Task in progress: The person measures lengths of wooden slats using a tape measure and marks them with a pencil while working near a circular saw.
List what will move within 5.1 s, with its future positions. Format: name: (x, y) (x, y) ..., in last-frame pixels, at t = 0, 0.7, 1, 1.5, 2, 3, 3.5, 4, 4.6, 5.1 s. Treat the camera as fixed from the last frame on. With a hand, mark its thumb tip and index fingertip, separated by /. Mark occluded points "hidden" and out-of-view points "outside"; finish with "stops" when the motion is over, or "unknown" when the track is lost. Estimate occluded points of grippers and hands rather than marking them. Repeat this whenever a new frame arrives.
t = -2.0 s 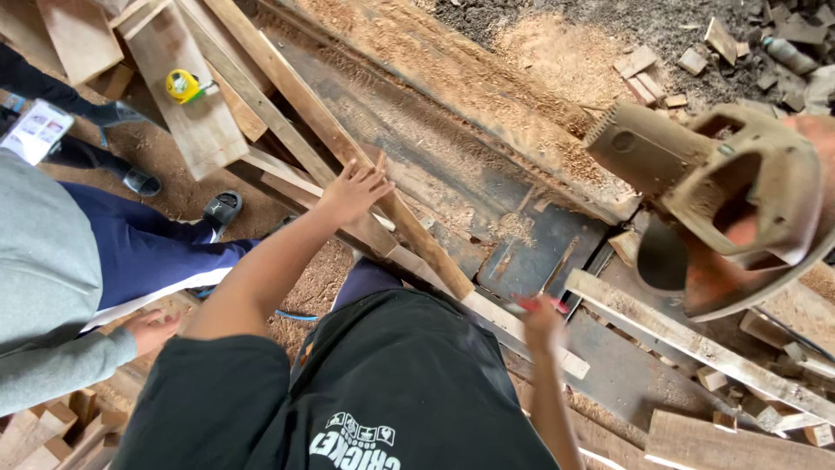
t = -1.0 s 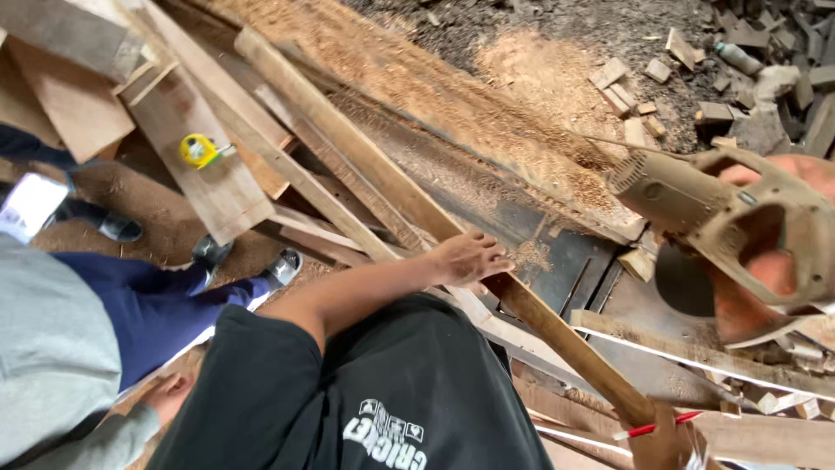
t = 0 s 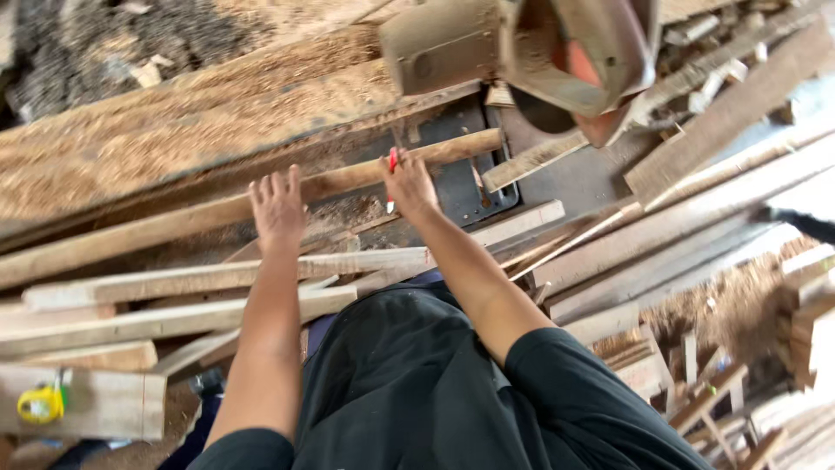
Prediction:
long pale wooden slat: (235, 210) (240, 195) (241, 194) (241, 205) (240, 213) (318, 202) (305, 217) (298, 211) (308, 201) (304, 198)
red pencil: (393, 170) (371, 173) (373, 167) (378, 179) (377, 190) (430, 176) (419, 187) (386, 250) (367, 313) (364, 297)
left hand: (294, 206)/(294, 162) (299, 197)/(283, 166) (299, 195)/(282, 166) (313, 210)/(294, 181) (314, 222)/(301, 192) (309, 224)/(308, 194) (355, 288)/(326, 266) (386, 270)/(377, 263) (382, 320)/(362, 306) (394, 302)/(371, 286)
right hand: (396, 182)/(385, 157) (371, 179)/(352, 149) (361, 177)/(354, 145) (381, 184)/(379, 176) (381, 196)/(368, 175) (426, 169)/(430, 169) (410, 188)/(404, 171) (384, 257)/(371, 241) (426, 189)/(414, 154) (388, 241)/(393, 224)

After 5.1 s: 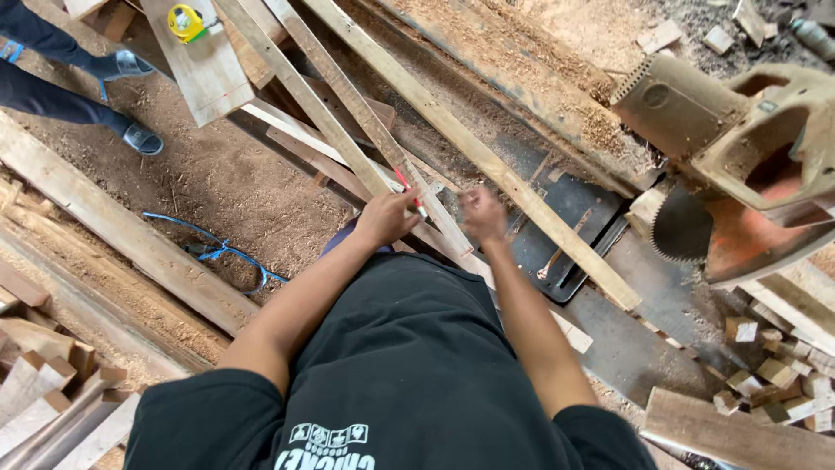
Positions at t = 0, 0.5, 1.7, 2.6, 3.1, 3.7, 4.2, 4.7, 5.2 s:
red pencil: (408, 191) (437, 182) (497, 203) (639, 329) (635, 325) (454, 163) (409, 90) (405, 86) (405, 81)
yellow tape measure: (187, 22) (187, 22) (449, 186) (546, 218) (522, 193) (413, 73) (377, 12) outside outside
left hand: (418, 219)/(420, 191) (391, 154)/(402, 128) (446, 201)/(461, 175) (534, 210)/(556, 225) (514, 201)/(533, 205) (404, 75)/(433, 85) (368, 16)/(381, 27) outside/(355, 3) outside
right hand: (458, 193)/(471, 193) (430, 199)/(428, 198) (474, 182)/(473, 182) (618, 302)/(622, 304) (619, 302)/(625, 306) (475, 158)/(483, 138) (433, 86)/(426, 59) (425, 79)/(419, 54) (417, 69)/(415, 52)

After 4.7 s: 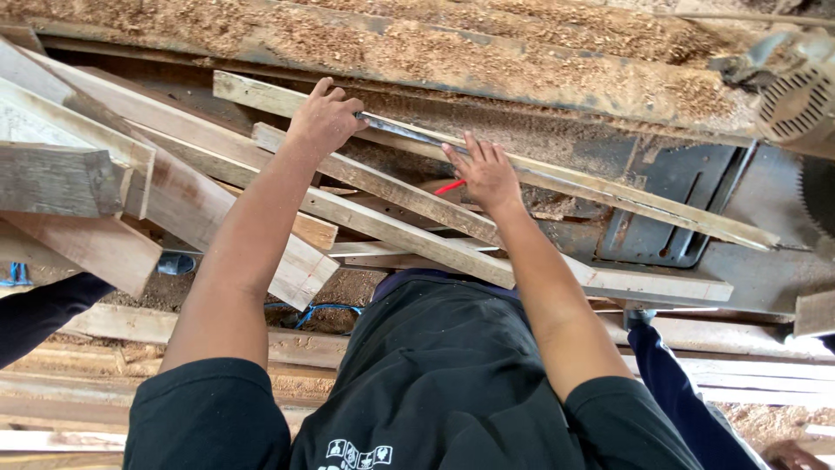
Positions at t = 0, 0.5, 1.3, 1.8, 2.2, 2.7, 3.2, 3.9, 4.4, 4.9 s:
long pale wooden slat: (476, 158) (476, 158) (477, 158) (484, 161) (484, 162) (495, 165) (493, 165) (427, 139) (597, 80) (675, 159)
red pencil: (450, 187) (450, 185) (478, 159) (478, 167) (478, 179) (534, 164) (524, 184) (509, 239) (645, 223) (708, 329)
yellow tape measure: (352, 116) (319, 104) (290, 119) (255, 105) (277, 121) (421, 204) (501, 242) (516, 226) stops
left hand: (359, 130)/(353, 130) (311, 121)/(330, 119) (277, 142)/(302, 130) (261, 125)/(267, 120) (269, 144)/(288, 135) (400, 213)/(437, 196) (498, 253)/(516, 221) (415, 115)/(425, 114) outside (661, 267)/(662, 183)
right hand: (466, 168)/(446, 144) (456, 168)/(441, 145) (478, 169)/(486, 167) (481, 178)/(488, 158) (473, 191)/(495, 151) (535, 169)/(552, 150) (525, 189)/(545, 171) (502, 245)/(541, 234) (631, 231)/(671, 202) outside

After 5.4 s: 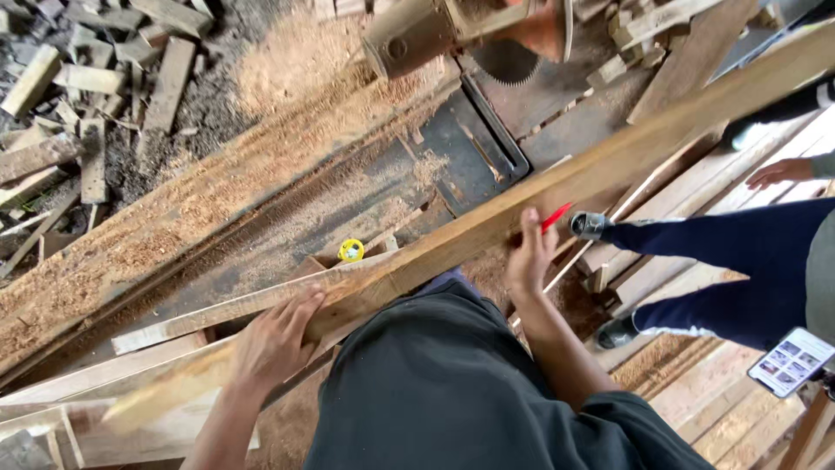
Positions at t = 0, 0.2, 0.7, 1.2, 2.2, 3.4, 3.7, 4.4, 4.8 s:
long pale wooden slat: (450, 244) (430, 230) (336, 227) (323, 228) (280, 232) (321, 191) (319, 197) stops
red pencil: (555, 217) (483, 213) (377, 202) (367, 211) hidden hidden hidden hidden hidden
left hand: (314, 336)/(313, 296) (298, 299)/(305, 268) (238, 296)/(235, 273) (291, 275)/(276, 242) (261, 257)/(245, 235) (363, 178)/(381, 155) (366, 182)/(388, 162) (372, 181)/(383, 160) (371, 180)/(381, 158)
right hand: (536, 208)/(538, 200) (465, 217)/(462, 212) (365, 209)/(370, 226) (362, 222)/(375, 223) (524, 63)/(529, 67) (515, 69)/(519, 71) (516, 70)/(518, 73) stops

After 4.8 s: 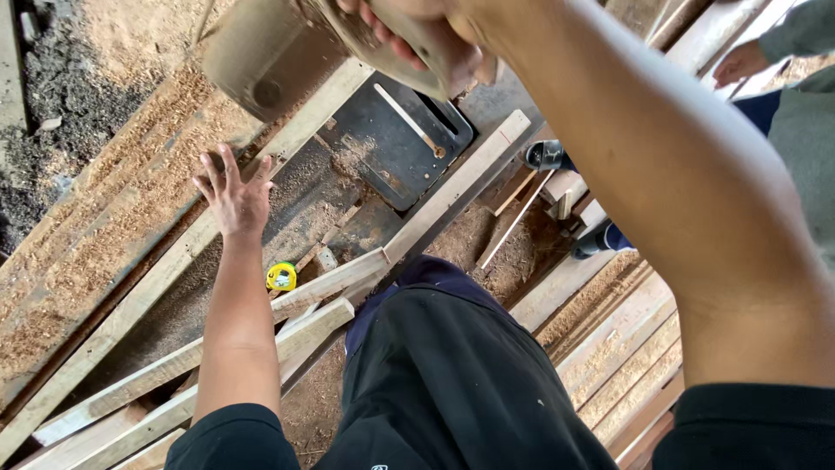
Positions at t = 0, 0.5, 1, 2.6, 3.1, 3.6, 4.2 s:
long pale wooden slat: (202, 235) (199, 242) (185, 250) (166, 244) (186, 237) (190, 235) (196, 233)
red pencil: hidden (425, 36) (425, 35) (445, 116) (398, 5) hidden hidden
left hand: (268, 185)/(269, 155) (264, 179)/(269, 166) (256, 176)/(265, 172) (256, 179)/(263, 144) (260, 171)/(263, 131) (257, 183)/(259, 143) (262, 175)/(271, 145)
right hand: (376, 44)/(383, 46) (413, 111)/(427, 137) (418, 116)/(426, 128) (424, 158)/(423, 149) (388, 91)/(412, 97) outside outside

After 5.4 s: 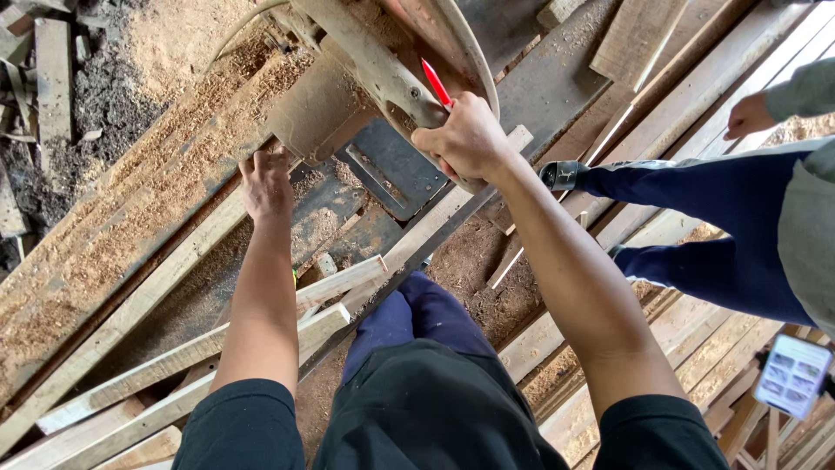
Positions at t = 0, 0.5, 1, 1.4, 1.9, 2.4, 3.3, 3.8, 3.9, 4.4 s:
long pale wooden slat: (206, 235) (207, 249) (208, 246) (200, 258) (192, 281) (214, 317) (225, 329) (236, 338) (242, 333) (298, 301)
red pencil: (437, 84) (446, 123) (460, 152) (401, 66) outside (287, 141) (364, 263) (353, 274) (347, 273) (344, 290)
left hand: (272, 190)/(287, 158) (280, 184)/(283, 168) (274, 189)/(286, 170) (265, 195)/(259, 171) (264, 228)/(250, 196) (301, 251)/(291, 222) (287, 292)/(265, 269) (289, 302)/(267, 278) (289, 301)/(269, 277) (283, 288)/(270, 260)
right hand: (426, 141)/(438, 157) (432, 165)/(443, 176) (438, 185)/(442, 166) (375, 115)/(405, 136) outside/(342, 48) (328, 96)/(331, 67) (382, 251)/(370, 236) (377, 260)/(352, 243) (370, 260)/(346, 242) (364, 272)/(343, 253)

